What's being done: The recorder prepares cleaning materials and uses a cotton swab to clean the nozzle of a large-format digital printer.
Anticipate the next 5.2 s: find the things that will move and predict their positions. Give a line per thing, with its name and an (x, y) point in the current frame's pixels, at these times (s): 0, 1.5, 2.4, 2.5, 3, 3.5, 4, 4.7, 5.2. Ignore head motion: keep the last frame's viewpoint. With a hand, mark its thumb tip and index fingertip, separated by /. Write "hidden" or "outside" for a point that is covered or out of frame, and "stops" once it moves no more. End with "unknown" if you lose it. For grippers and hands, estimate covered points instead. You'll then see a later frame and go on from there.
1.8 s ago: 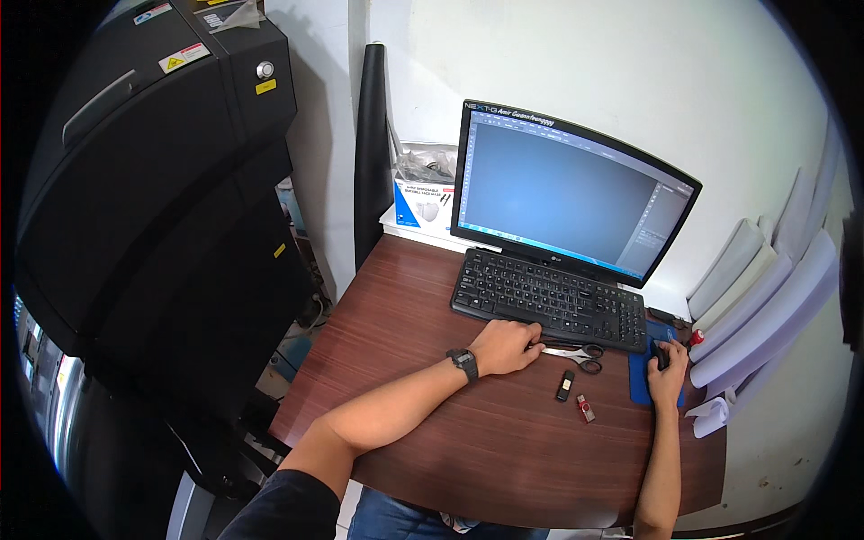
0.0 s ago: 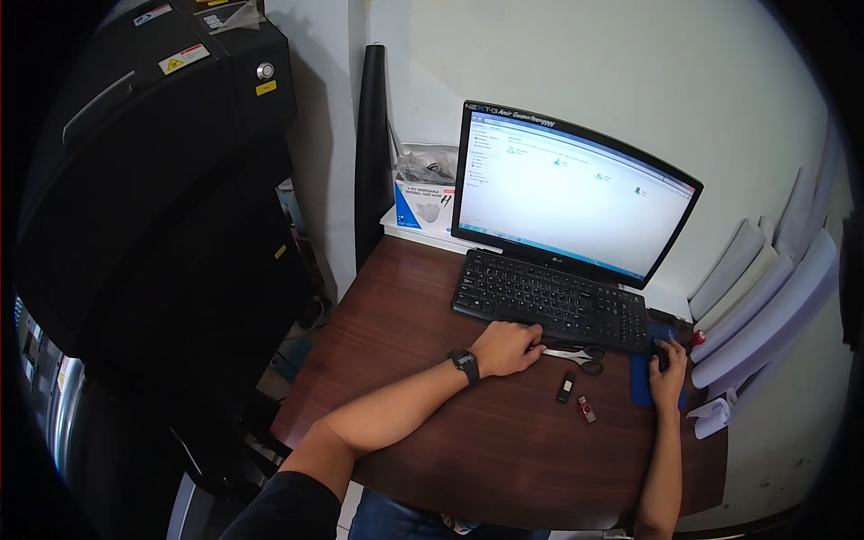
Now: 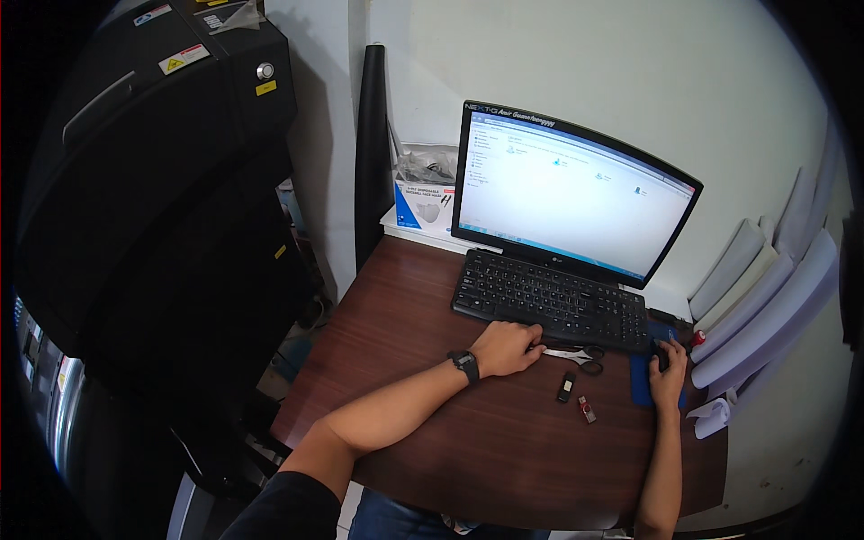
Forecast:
black USB flash drive: (566, 387) (543, 382) outside outside outside outside outside hidden hidden
white desk drawer: hidden hidden (638, 538) (634, 537) (628, 537) outside outside stops
round teal tape measure: hidden hidden (686, 534) (686, 534) (686, 534) (686, 534) (686, 534) (655, 533) (655, 537)
left hand: (542, 348)/(530, 344) (540, 384)/(553, 366) outside outside (649, 510)/(657, 501) (632, 513)/(642, 499) stops

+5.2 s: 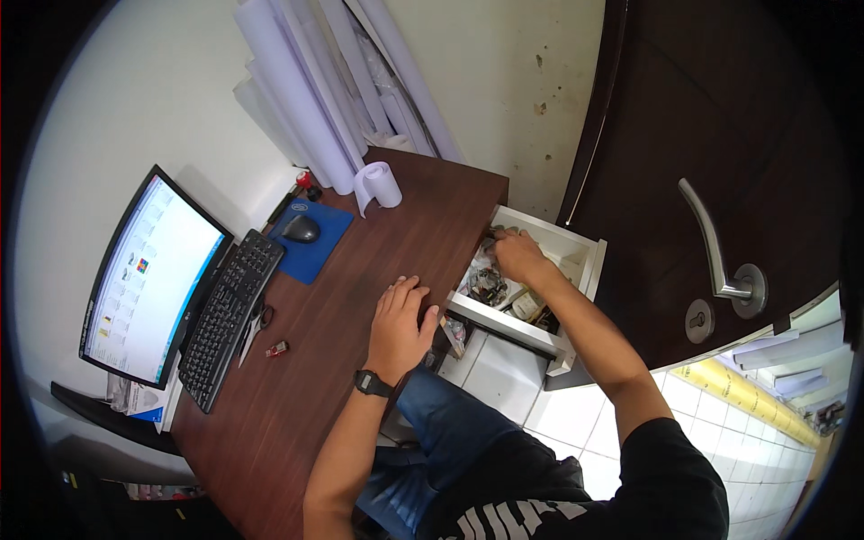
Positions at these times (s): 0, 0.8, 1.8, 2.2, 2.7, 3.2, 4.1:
left hand: (430, 310)/(423, 291) (489, 246)/(487, 236) (487, 258)/(485, 251) (492, 247)/(489, 243) (518, 235)/(517, 233) (551, 219)/(549, 191) (514, 229)/(507, 218)
right hand: (494, 264)/(494, 257) (500, 251)/(511, 246) (506, 250)/(514, 259) (511, 252)/(520, 267) (534, 232)/(531, 240) (555, 229)/(549, 228) unknown

